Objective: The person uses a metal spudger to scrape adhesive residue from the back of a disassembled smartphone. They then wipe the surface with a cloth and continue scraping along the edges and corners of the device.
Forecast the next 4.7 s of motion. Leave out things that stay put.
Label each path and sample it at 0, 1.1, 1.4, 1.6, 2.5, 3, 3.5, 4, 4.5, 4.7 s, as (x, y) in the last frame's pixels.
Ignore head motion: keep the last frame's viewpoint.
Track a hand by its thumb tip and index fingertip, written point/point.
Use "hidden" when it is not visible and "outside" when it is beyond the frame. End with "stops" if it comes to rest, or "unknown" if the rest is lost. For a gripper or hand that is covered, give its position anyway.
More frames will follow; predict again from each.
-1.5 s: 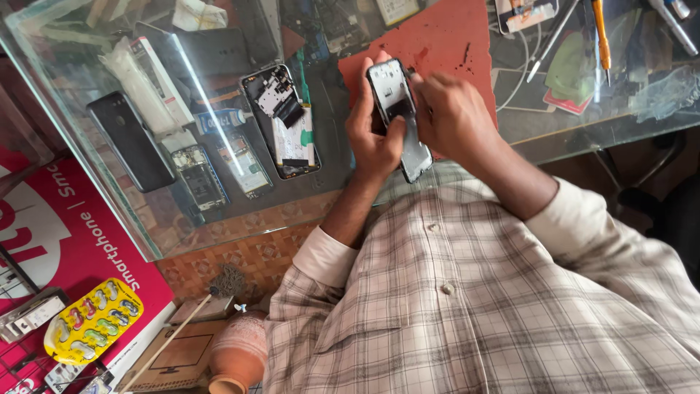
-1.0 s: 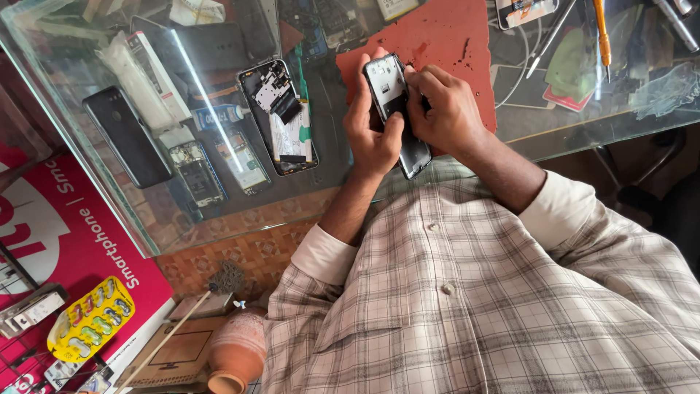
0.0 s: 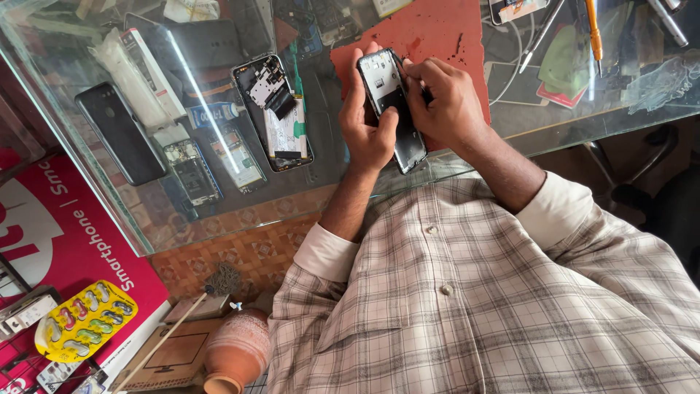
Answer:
metal spudger: (413, 73) (410, 73) (415, 81) (412, 83) (425, 137) (430, 138) (408, 76) (424, 115) (440, 160) (417, 88)
right hand: (410, 81)/(408, 71) (410, 78)/(419, 83) (420, 90)/(423, 90) (421, 104)/(430, 110) (447, 173)/(438, 153) (427, 127)/(419, 120) (412, 100)/(417, 101) (438, 141)/(434, 139) (442, 164)/(435, 152) (426, 115)/(423, 106)

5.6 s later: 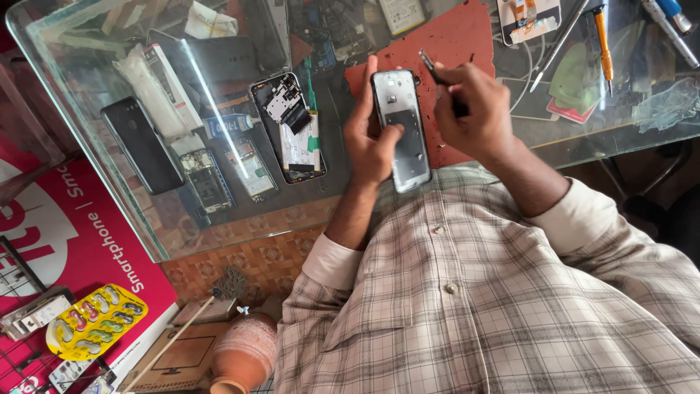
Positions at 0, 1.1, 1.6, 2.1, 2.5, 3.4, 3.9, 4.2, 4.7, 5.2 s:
silver and black phone frame: (400, 129) (409, 136) (401, 159) (405, 164) (406, 165) (381, 150) (381, 149) (384, 147) (387, 147) (374, 141)
metal spudger: (435, 74) (405, 102) (433, 135) (432, 134) (431, 132) (427, 122) (432, 136) (435, 127) (440, 140) (412, 106)
left hand: (393, 129)/(374, 67) (430, 149)/(394, 73) (419, 150)/(397, 140) (420, 150)/(402, 140) (422, 152)/(403, 141) (414, 157)/(387, 113) (411, 156)/(386, 111) (413, 156)/(390, 111) (418, 154)/(394, 111) (412, 151)/(384, 96)
right hand: (437, 88)/(435, 78) (430, 134)/(415, 104) (442, 146)/(440, 140) (442, 146)/(437, 137) (440, 146)/(437, 137) (442, 146)/(434, 132) (433, 135)/(425, 125) (433, 133)/(429, 128) (447, 150)/(434, 131) (426, 134)/(420, 122)

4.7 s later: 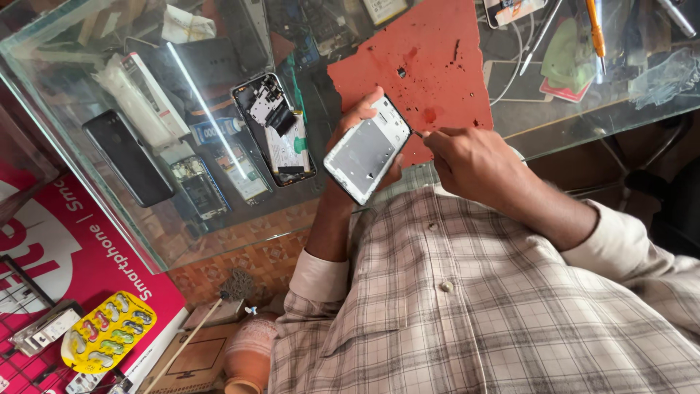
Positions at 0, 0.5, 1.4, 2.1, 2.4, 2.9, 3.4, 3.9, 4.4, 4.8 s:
silver and black phone frame: (367, 148) (354, 143) (331, 103) (356, 107) (360, 110) (358, 107) (359, 106) (357, 106) (356, 111) (354, 111)
metal spudger: (421, 136) (390, 103) (392, 120) (401, 132) (406, 141) (373, 85) (381, 98) (379, 92) (357, 70) (399, 137)
left hand: (401, 152)/(370, 110) (394, 149)/(359, 96) (342, 104)/(318, 77) (358, 105)/(339, 75) (360, 107)/(340, 75) (362, 106)/(348, 80) (362, 104)/(347, 76) (359, 105)/(344, 79) (359, 108)/(346, 82) (356, 109)/(343, 87)
right hand: (429, 145)/(415, 127) (407, 130)/(400, 118) (411, 141)/(401, 127) (421, 160)/(410, 144) (417, 157)/(405, 136) (393, 118)/(382, 93) (380, 102)/(376, 85) (378, 91)/(386, 95) (368, 91)/(378, 92) (410, 147)/(419, 150)

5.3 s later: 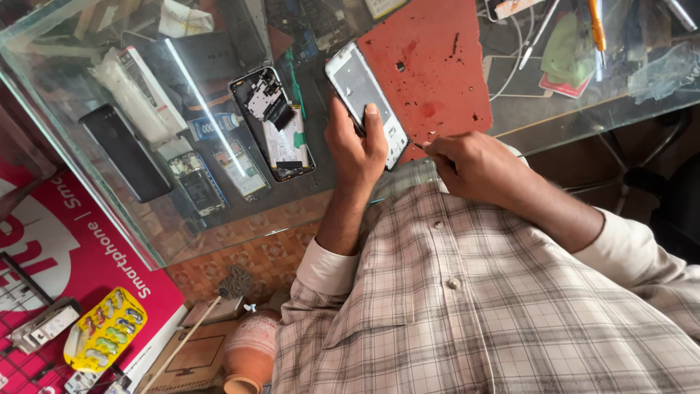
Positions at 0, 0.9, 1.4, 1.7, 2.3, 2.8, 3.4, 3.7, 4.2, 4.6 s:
silver and black phone frame: (367, 105) (376, 129) (376, 128) (378, 129) (371, 131) (366, 128) (374, 97) (384, 123) (394, 119) (392, 118)
metal spudger: (422, 148) (423, 101) (420, 97) (423, 111) (422, 119) (424, 121) (449, 111) (405, 108) (412, 66) (403, 65)
left hand: (372, 105)/(354, 83) (387, 131)/(325, 112) (388, 132)/(324, 114) (389, 132)/(327, 114) (386, 133)/(322, 119) (379, 135)/(314, 123) (362, 145)/(327, 135) (382, 118)/(332, 83) (389, 110)/(354, 58) (388, 108)/(352, 57)
right hand: (440, 161)/(432, 154) (434, 118)/(428, 108) (428, 116)/(426, 104) (432, 124)/(426, 113) (436, 143)/(429, 133) (436, 142)/(434, 141) (452, 126)/(448, 104) (414, 121)/(398, 97) (421, 85)/(407, 56) (408, 82)/(395, 57)

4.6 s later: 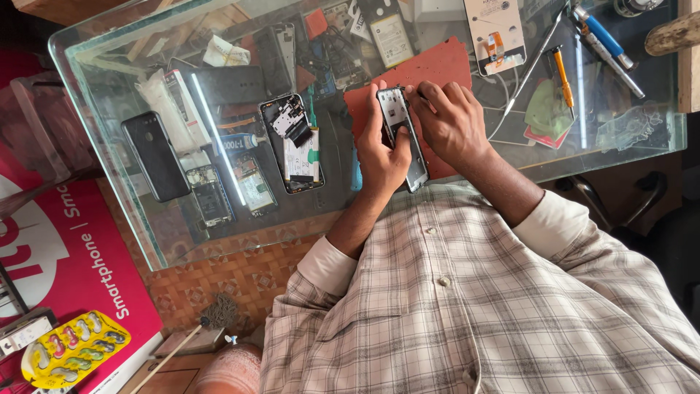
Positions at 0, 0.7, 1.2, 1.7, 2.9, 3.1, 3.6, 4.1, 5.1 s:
silver and black phone frame: (402, 138) (402, 136) (404, 137) (401, 131) (393, 177) stops
metal spudger: (416, 94) (413, 94) (420, 101) (439, 175) (434, 152) (435, 153) (433, 153) (426, 147) (435, 156)
left hand: (399, 130)/(373, 83) (399, 128)/(371, 83) (400, 127)/(373, 83) (401, 123)/(380, 90) (416, 174)/(389, 155) stops
right hand: (418, 109)/(409, 87) (418, 113)/(406, 88) (434, 113)/(421, 108) (459, 177)/(442, 175) (449, 172)/(444, 160) (449, 172)/(443, 161) (447, 173)/(442, 162) (437, 171)/(431, 152) (443, 180)/(439, 152)

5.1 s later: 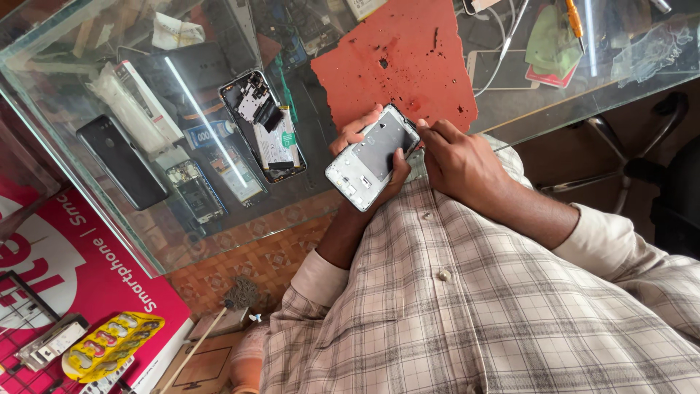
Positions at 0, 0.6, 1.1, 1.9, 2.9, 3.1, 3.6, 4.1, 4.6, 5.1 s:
silver and black phone frame: (373, 158) (372, 155) (372, 155) (377, 159) (378, 160) (378, 159) (370, 156) (357, 132) (346, 108) (346, 107)
metal spudger: (416, 125) (411, 116) (411, 116) (419, 124) (418, 125) (418, 125) (406, 114) (406, 112) stops
left hand: (401, 146)/(363, 130) (400, 146)/(364, 130) (400, 146)/(368, 128) (404, 151)/(367, 134) (404, 153)/(369, 134) (404, 152)/(368, 134) (399, 148)/(366, 128) (379, 128)/(354, 99) (363, 106)/(345, 76) (361, 104)/(345, 73)
right hand: (428, 150)/(419, 119) (424, 143)/(416, 109) (425, 140)/(414, 108) (432, 150)/(424, 121) (432, 150)/(424, 122) (432, 150)/(424, 123) (426, 143)/(415, 116) (421, 140)/(413, 114) (420, 133)/(407, 104) (419, 128)/(405, 101)

